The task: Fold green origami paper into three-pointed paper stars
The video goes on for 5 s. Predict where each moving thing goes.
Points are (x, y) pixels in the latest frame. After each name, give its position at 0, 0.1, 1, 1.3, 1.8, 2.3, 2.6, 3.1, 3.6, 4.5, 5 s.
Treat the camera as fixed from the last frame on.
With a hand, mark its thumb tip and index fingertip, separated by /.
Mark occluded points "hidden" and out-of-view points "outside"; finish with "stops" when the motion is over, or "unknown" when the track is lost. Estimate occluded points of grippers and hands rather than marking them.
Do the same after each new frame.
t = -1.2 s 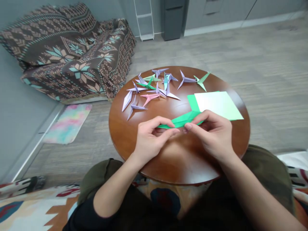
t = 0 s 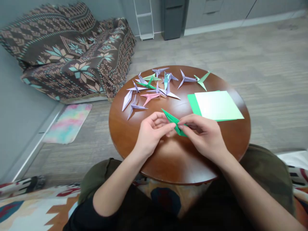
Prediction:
folded green origami paper: (176, 123) (176, 125) (176, 124) (176, 124) (176, 124) (175, 135) (177, 145) (173, 147) (172, 147) (173, 147) (175, 146)
left hand: (179, 126)/(169, 121) (181, 126)/(174, 125) (173, 119)/(169, 121) (172, 118)/(169, 121) (170, 118)/(163, 118) (176, 121)/(171, 122) (186, 130)/(179, 132) (188, 132)/(182, 134) (188, 133)/(180, 134) (187, 133)/(180, 134) (185, 130)/(180, 131)
right hand: (181, 127)/(178, 128) (181, 127)/(177, 128) (179, 129)/(178, 129) (178, 129)/(177, 128) (179, 128)/(179, 128) (175, 129)/(179, 124) (176, 127)/(181, 127) (181, 128)/(183, 129) (176, 129)/(181, 130) (185, 118)/(187, 123) (176, 127)/(181, 128)

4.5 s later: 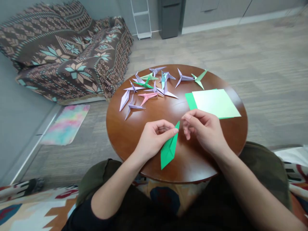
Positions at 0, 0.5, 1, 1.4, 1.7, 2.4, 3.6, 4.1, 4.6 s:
folded green origami paper: (170, 146) (173, 145) (175, 147) (174, 147) (176, 147) (171, 150) (169, 127) (173, 135) (172, 131)
left hand: (184, 132)/(177, 134) (182, 130)/(177, 130) (183, 131)/(177, 129) (183, 133)/(176, 130) (187, 134)/(182, 134) (187, 135)/(178, 137) (175, 127)/(173, 123) (177, 131)/(174, 131) (174, 125)/(171, 127)
right hand: (182, 117)/(184, 122) (173, 126)/(178, 128) (176, 125)/(182, 122) (172, 129)/(180, 131) (173, 128)/(179, 129) (174, 130)/(180, 131) (178, 126)/(182, 129) (176, 132)/(179, 135) (177, 128)/(178, 133)

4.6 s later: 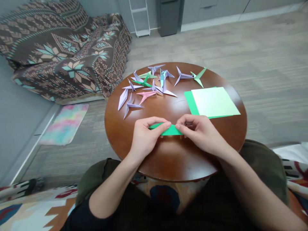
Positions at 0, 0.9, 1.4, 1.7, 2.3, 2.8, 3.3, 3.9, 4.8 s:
folded green origami paper: (171, 130) (170, 140) (170, 134) (168, 137) (168, 140) (166, 140) (171, 134) (172, 137) (172, 134)
left hand: (173, 124)/(170, 125) (177, 138)/(173, 136) (175, 132)/(170, 132) (177, 130)/(171, 133) (176, 133)/(171, 138) (179, 134)/(171, 139) (175, 130)/(169, 130) (176, 130)/(173, 132) (172, 133)/(172, 134)
right hand: (176, 127)/(177, 132) (180, 129)/(181, 134) (179, 126)/(186, 116) (177, 128)/(186, 120) (173, 132)/(178, 136) (174, 128)/(176, 132) (175, 128)/(177, 133) (174, 133)/(174, 136) (176, 134)/(175, 137)

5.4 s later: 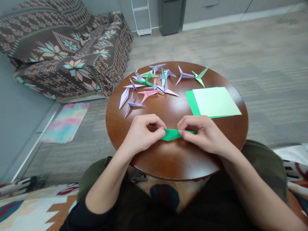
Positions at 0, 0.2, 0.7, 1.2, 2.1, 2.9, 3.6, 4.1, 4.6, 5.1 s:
folded green origami paper: (172, 134) (174, 114) (157, 116) (153, 116) (146, 112) (148, 114) (151, 116) (150, 116) (150, 117) (150, 113)
left hand: (161, 127)/(163, 130) (162, 120)/(166, 116) (164, 114)/(160, 120) (172, 120)/(168, 120) (162, 111)/(156, 112) (167, 115)/(164, 117) (177, 122)/(172, 128) (176, 120)/(171, 125) (179, 122)/(173, 128) (177, 121)/(172, 123)
right hand: (182, 133)/(184, 137) (185, 116)/(186, 120) (177, 130)/(177, 131) (169, 128)/(170, 134) (177, 125)/(176, 129) (170, 126)/(173, 129) (175, 128)/(177, 128) (174, 123)/(176, 127) (175, 125)/(178, 128) (175, 121)/(178, 126)

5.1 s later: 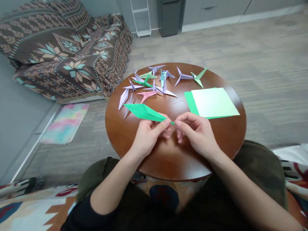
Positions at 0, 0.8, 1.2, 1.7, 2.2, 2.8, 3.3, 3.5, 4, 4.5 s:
folded green origami paper: (148, 114) (159, 115) (172, 125) (176, 129) (173, 125) (175, 132) (174, 130) (174, 129) (178, 130) (179, 131)
left hand: (175, 121)/(171, 124) (168, 117)/(170, 125) (184, 133)/(181, 140) (181, 137)/(175, 141) (168, 120)/(161, 122) (169, 121)/(161, 122) (170, 121)/(162, 116) (172, 121)/(163, 121) (167, 122)/(166, 121) (168, 122)/(166, 122)
right hand: (174, 122)/(176, 127) (172, 126)/(174, 128) (170, 126)/(180, 131) (178, 119)/(180, 117) (175, 127)/(179, 133) (172, 129)/(176, 139) (173, 126)/(170, 128) (176, 125)/(173, 125) (173, 129)/(175, 131) (173, 131)/(175, 133)

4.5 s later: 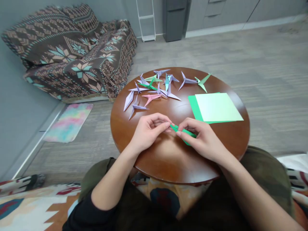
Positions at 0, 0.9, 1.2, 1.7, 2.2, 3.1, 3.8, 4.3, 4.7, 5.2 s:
folded green origami paper: (183, 133) (181, 136) (183, 139) (183, 139) (184, 142) (171, 143) (181, 128) (178, 138) (177, 138) (169, 124)
left hand: (174, 124)/(171, 124) (181, 130)/(175, 130) (180, 130)/(175, 130) (176, 122)/(171, 130) (181, 130)/(175, 129) (181, 127)/(177, 126) (184, 127)/(183, 130) (179, 133)/(177, 138) (177, 132)/(177, 139) (181, 125)/(173, 132)
right hand: (177, 133)/(179, 135) (174, 133)/(176, 133) (173, 134)/(178, 137) (172, 136)/(177, 138) (173, 132)/(178, 134) (173, 131)/(179, 130) (188, 118)/(192, 120) (180, 135)/(182, 143) (180, 138)/(182, 142) (176, 128)/(179, 135)

